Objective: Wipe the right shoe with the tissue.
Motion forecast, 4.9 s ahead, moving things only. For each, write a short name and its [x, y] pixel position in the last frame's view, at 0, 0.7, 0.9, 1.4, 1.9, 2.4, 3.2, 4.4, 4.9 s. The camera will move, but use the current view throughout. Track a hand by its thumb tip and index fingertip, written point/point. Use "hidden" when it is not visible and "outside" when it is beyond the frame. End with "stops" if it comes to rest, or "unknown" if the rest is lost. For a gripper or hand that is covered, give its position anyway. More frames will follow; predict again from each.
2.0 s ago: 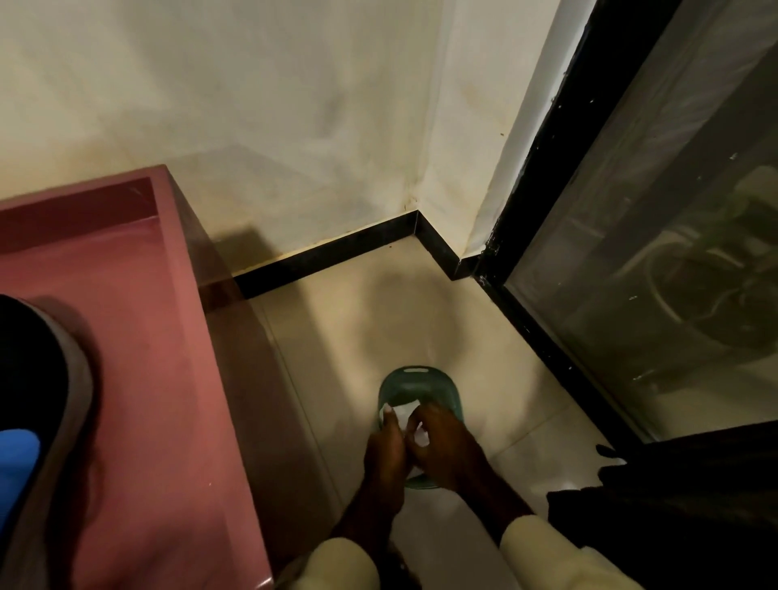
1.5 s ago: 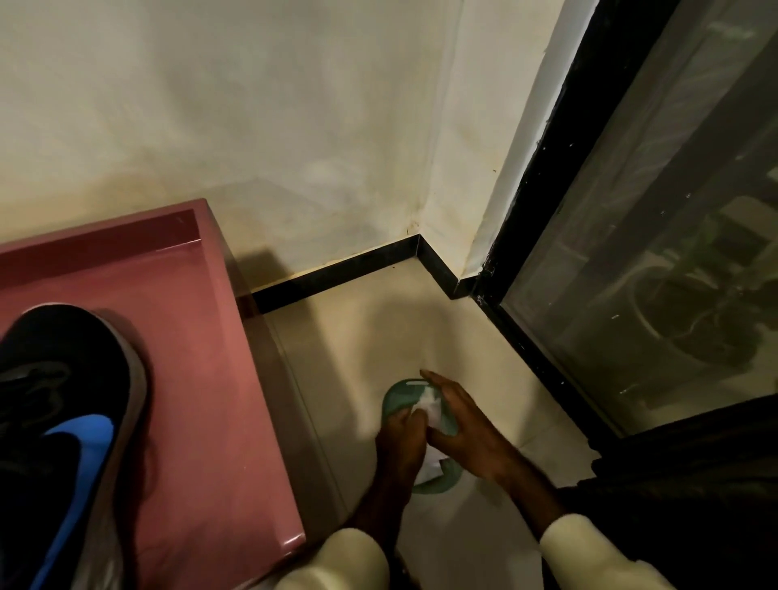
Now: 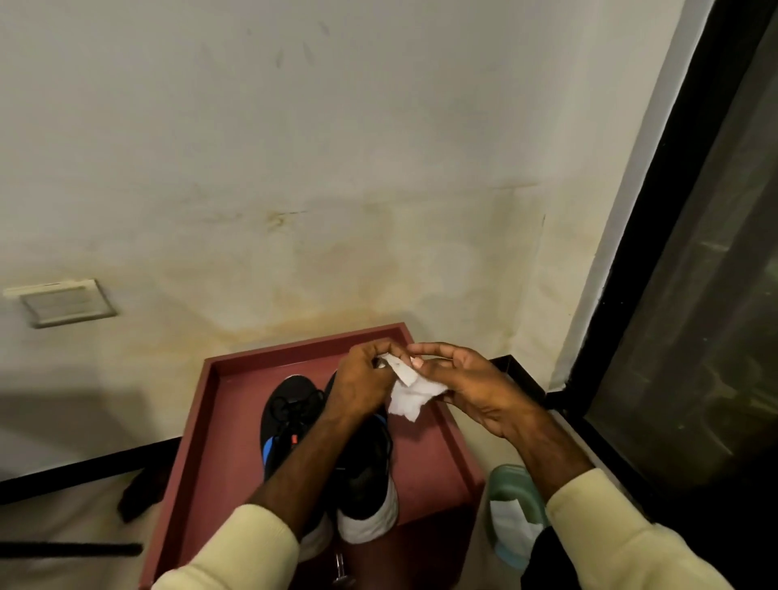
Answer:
white tissue: [411, 389] [403, 415] [412, 410] [407, 418] [379, 411] [383, 382] [363, 405] [393, 377] [409, 355]
black sneaker with blue swoosh: [362, 460] [362, 460] [360, 455] [359, 445] [359, 417] [364, 411] [371, 399] [364, 402] [362, 412]
left hand: [394, 376]/[411, 368] [385, 430]/[346, 444] [390, 435]/[355, 443] [380, 444]/[367, 455] [346, 388]/[359, 406] [342, 368]/[329, 413] [345, 369]/[329, 412] [334, 365]/[316, 409] [344, 381]/[325, 420]
right hand: [416, 368]/[408, 354] [418, 415]/[412, 420] [417, 391]/[414, 411] [405, 403]/[399, 398] [372, 413]/[366, 404] [383, 382]/[373, 370] [362, 406]/[350, 393] [405, 373]/[387, 366] [406, 357]/[397, 345]

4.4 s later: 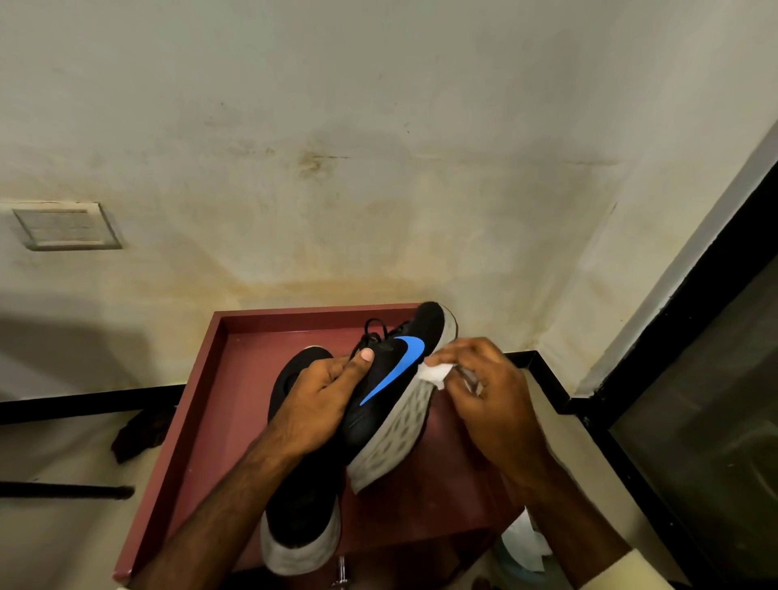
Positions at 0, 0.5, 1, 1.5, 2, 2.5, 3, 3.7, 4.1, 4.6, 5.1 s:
white tissue: [438, 373] [459, 350] [442, 375] [469, 357] [476, 372] [514, 341] [517, 354] [458, 384] [459, 383] [505, 360] [512, 344]
black sneaker with blue swoosh: [391, 392] [388, 403] [389, 405] [400, 424] [414, 399] [428, 394] [418, 434] [411, 430] [414, 432] [436, 414] [447, 399]
left hand: [372, 351]/[343, 400] [384, 374]/[352, 413] [397, 391]/[386, 413] [399, 453]/[354, 476] [412, 455]/[410, 446] [420, 466]/[411, 458] [399, 456]/[366, 481] [401, 450]/[364, 475] [403, 451]/[366, 473] [419, 481]/[410, 470] [422, 481]/[417, 473]
right hand: [453, 370]/[433, 359] [456, 352]/[447, 336] [439, 371]/[432, 357] [469, 357]/[462, 338] [473, 367]/[469, 347] [508, 339]/[507, 321] [511, 349]/[509, 334] [473, 384]/[458, 366] [477, 379]/[463, 359] [499, 362]/[488, 342] [524, 346]/[515, 324]

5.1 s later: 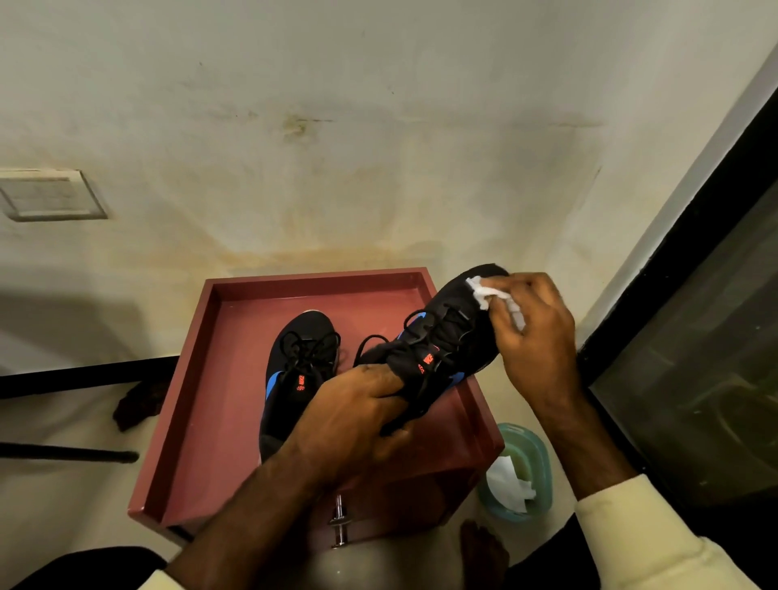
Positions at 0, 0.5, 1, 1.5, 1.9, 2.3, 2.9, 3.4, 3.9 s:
white tissue: [492, 296] [485, 300] [500, 285] [462, 305] [420, 337] [414, 340] [446, 324] [445, 328] [436, 335]
black sneaker with blue swoosh: [432, 348] [431, 337] [431, 343] [429, 350] [435, 359] stops
left hand: [409, 422]/[405, 415] [410, 408]/[419, 397] [406, 406]/[411, 405] [403, 412]/[407, 407] [409, 421]/[410, 417] [407, 419]/[408, 416] [409, 421]/[411, 417] [414, 423]/[415, 423] [415, 427]/[418, 420]
right hand: [504, 297]/[495, 277] [495, 309]/[482, 287] [520, 300]/[504, 275] [485, 315]/[458, 295] [436, 336]/[415, 331] [423, 341]/[404, 334] [475, 323]/[445, 311] [458, 319]/[438, 312] [447, 326]/[427, 323]

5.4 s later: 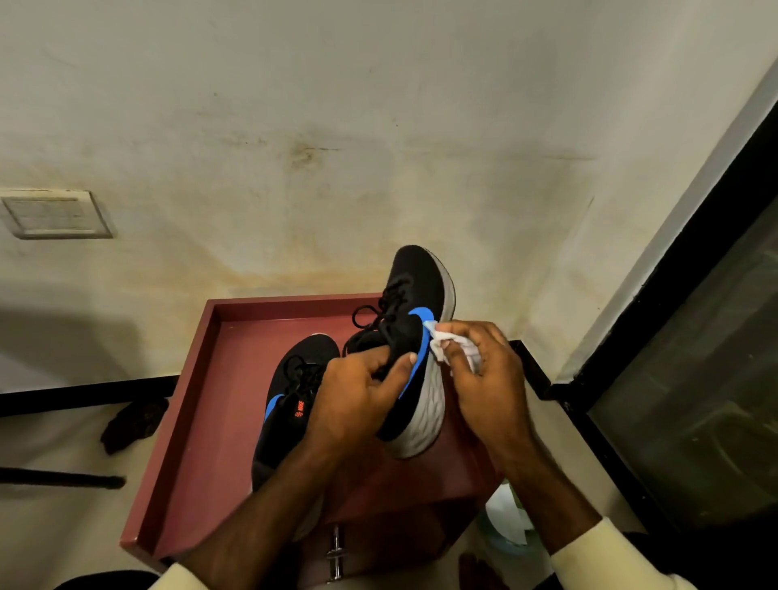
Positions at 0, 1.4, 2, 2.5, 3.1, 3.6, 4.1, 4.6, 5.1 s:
white tissue: [453, 344] [436, 304] [425, 317] [407, 314] [412, 347] [383, 391] [386, 383] [391, 385] [375, 434]
black sneaker with blue swoosh: [411, 347] [430, 354] [412, 364] [404, 375] [393, 374] [382, 406] [386, 427] [382, 436] [381, 450]
left hand: [412, 352]/[388, 385] [424, 328]/[431, 322] [406, 311]/[406, 300] [385, 300]/[401, 318] [389, 326]/[373, 350] [363, 306]/[352, 343] [372, 320]/[359, 356] [373, 323]/[358, 360] [371, 334]/[353, 373]
right hand: [448, 342]/[438, 327] [471, 316]/[452, 294] [446, 336]/[434, 316] [432, 327]/[425, 307] [420, 355]/[410, 339] [398, 391]/[379, 382] [401, 378]/[384, 371] [394, 391]/[374, 386] [393, 432]/[369, 431]

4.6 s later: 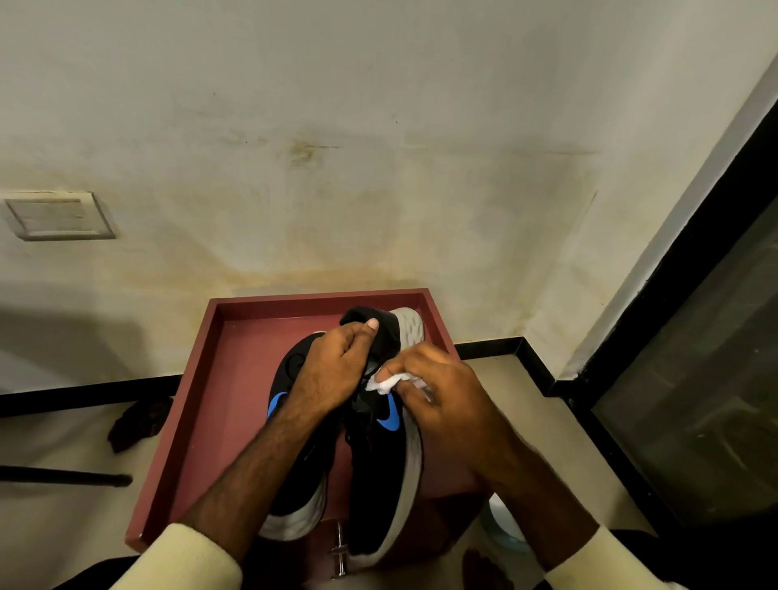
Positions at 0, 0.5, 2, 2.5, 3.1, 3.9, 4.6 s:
white tissue: [391, 382] [376, 431] [436, 351] [428, 373] [412, 388] [404, 402] [404, 392]
black sneaker with blue swoosh: [383, 433] [382, 447] [366, 444] [353, 446] [366, 404] [346, 368] [321, 337]
left hand: [373, 321]/[358, 357] [371, 331]/[354, 370] [384, 339]/[361, 378] [381, 336]/[355, 378] [355, 300]/[346, 342] [310, 280]/[314, 324] [236, 302]/[267, 313]
right hand: [395, 387]/[374, 383] [393, 428]/[369, 428] [428, 352]/[426, 335] [415, 372]/[409, 359] [402, 383]/[395, 373] [391, 397]/[383, 386] [404, 397]/[393, 379]

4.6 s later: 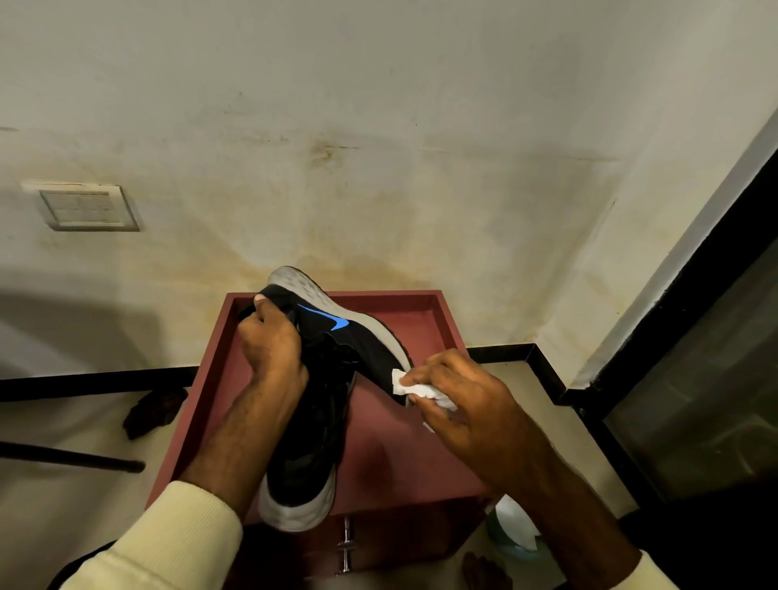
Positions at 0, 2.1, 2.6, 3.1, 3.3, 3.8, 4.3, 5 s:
white tissue: [417, 391] hidden [456, 346] [466, 351] [479, 341] [513, 311] [512, 316] [475, 378]
black sneaker with blue swoosh: [336, 333] hidden hidden [358, 406] [375, 401] [395, 365] [409, 306] [413, 408]

